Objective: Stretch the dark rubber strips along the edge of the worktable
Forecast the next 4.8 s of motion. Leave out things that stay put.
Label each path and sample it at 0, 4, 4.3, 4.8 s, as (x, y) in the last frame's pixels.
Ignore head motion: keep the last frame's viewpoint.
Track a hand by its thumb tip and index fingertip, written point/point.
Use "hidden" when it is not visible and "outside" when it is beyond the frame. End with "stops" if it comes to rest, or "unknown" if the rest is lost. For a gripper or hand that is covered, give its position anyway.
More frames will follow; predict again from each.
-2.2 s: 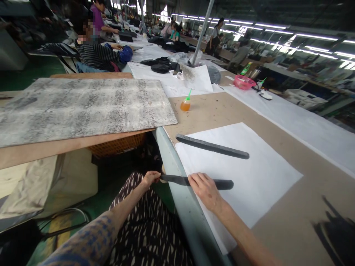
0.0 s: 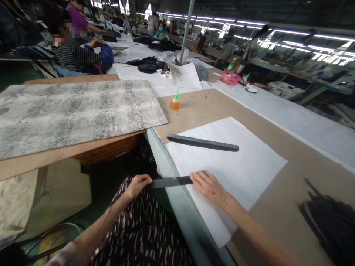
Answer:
left hand: (152, 180)/(151, 185) (175, 170)/(180, 167) (189, 195)/(189, 167) (180, 194)/(181, 167)
right hand: (198, 179)/(191, 178) (233, 169)/(232, 164) (193, 166)/(191, 156) (189, 171)/(188, 161)

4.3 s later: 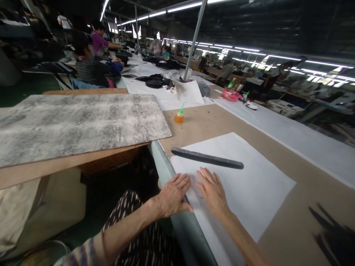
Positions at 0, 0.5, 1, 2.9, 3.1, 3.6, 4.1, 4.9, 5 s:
dark rubber strip: hidden hidden (204, 158) (345, 175) (340, 169) (228, 189) (229, 195) stops
left hand: (195, 215)/(193, 183) (185, 213)/(185, 183) (190, 192)/(183, 184) (192, 166)/(200, 158) (189, 164)/(195, 156) (198, 167)/(200, 174) (187, 182)/(194, 173) (182, 178)/(186, 182) (183, 179)/(186, 183)
right hand: (198, 182)/(196, 172) (193, 188)/(193, 177) (188, 159)/(185, 158) outside outside (218, 189)/(211, 188) (219, 197)/(209, 188) (197, 184)/(192, 183) (198, 184)/(193, 183)

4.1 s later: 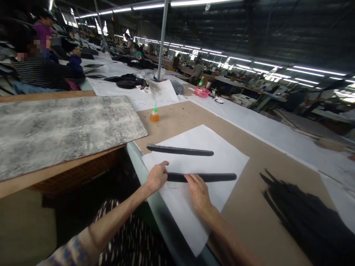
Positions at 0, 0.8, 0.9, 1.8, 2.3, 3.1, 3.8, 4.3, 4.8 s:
dark rubber strip: (199, 177) (198, 178) (198, 178) (198, 178) (197, 178) (190, 181) (186, 188) (180, 187) (175, 189)
left hand: (163, 176)/(169, 166) (158, 173)/(163, 176) (159, 173)/(162, 177) (159, 181)/(161, 182) (151, 180)/(160, 179) (153, 179)/(151, 187) (142, 183)/(142, 189) (143, 188)/(143, 194) (140, 191)/(139, 197)
right hand: (191, 181)/(183, 176) (172, 175)/(168, 175) (172, 175)/(168, 175) (173, 180)/(170, 179) (173, 181)/(165, 177) (163, 185)/(155, 182) (172, 186)/(164, 186) (170, 189)/(162, 189) (170, 189)/(163, 189)

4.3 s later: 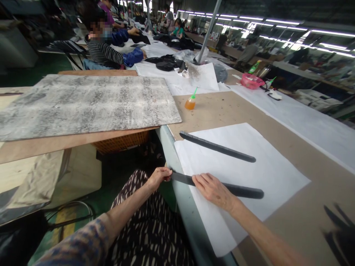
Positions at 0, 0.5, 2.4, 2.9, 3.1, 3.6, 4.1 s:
dark rubber strip: (213, 185) (205, 185) (193, 183) (182, 180) (182, 180) (178, 181) (169, 180)
left hand: (173, 172)/(171, 177) (168, 173)/(166, 177) (216, 180)/(209, 181) (172, 175)/(169, 180) (172, 175)/(169, 179) (169, 176)/(167, 181) (162, 176)/(159, 181)
right hand: (201, 183)/(192, 180) (201, 184)/(193, 180) (211, 188)/(212, 192) (202, 181)/(196, 181) (205, 184)/(198, 182) (208, 185)/(200, 183) (203, 184)/(197, 183)

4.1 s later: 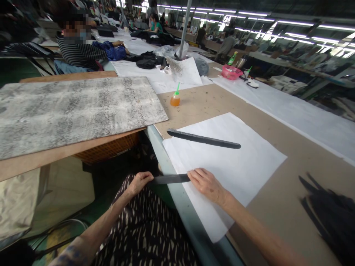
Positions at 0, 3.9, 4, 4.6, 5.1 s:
right hand: (194, 178)/(188, 178) outside outside (188, 140)/(184, 137) (188, 135)/(186, 137)

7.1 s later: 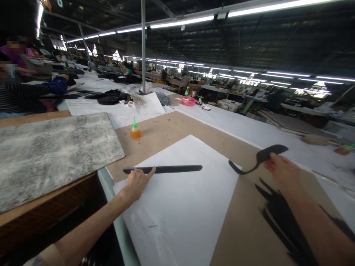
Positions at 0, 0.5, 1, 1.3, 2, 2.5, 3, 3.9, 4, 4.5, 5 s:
dark rubber strip: (259, 157) (201, 191) (188, 197) (177, 203) (178, 206) (177, 205) (177, 205) (173, 217) (170, 218) (167, 219) (161, 222)
left hand: (139, 184)/(154, 168) (136, 180)/(145, 172) (141, 182)/(145, 180) (143, 192)/(144, 195) (130, 211)/(141, 198) (130, 210)/(135, 213) (126, 225)/(134, 221) (107, 222)/(116, 219) (109, 222)/(116, 227) (117, 227)/(117, 236) (111, 231)/(111, 241)
right hand: (266, 154)/(267, 159) (193, 188)/(192, 193) (172, 199)/(170, 205) (159, 210)/(160, 212) (146, 206)/(142, 208) (146, 208)/(142, 209) (146, 212)/(143, 212) (143, 226)/(132, 223) (139, 227)/(129, 224) (137, 227)/(131, 226) (144, 227)/(135, 225)

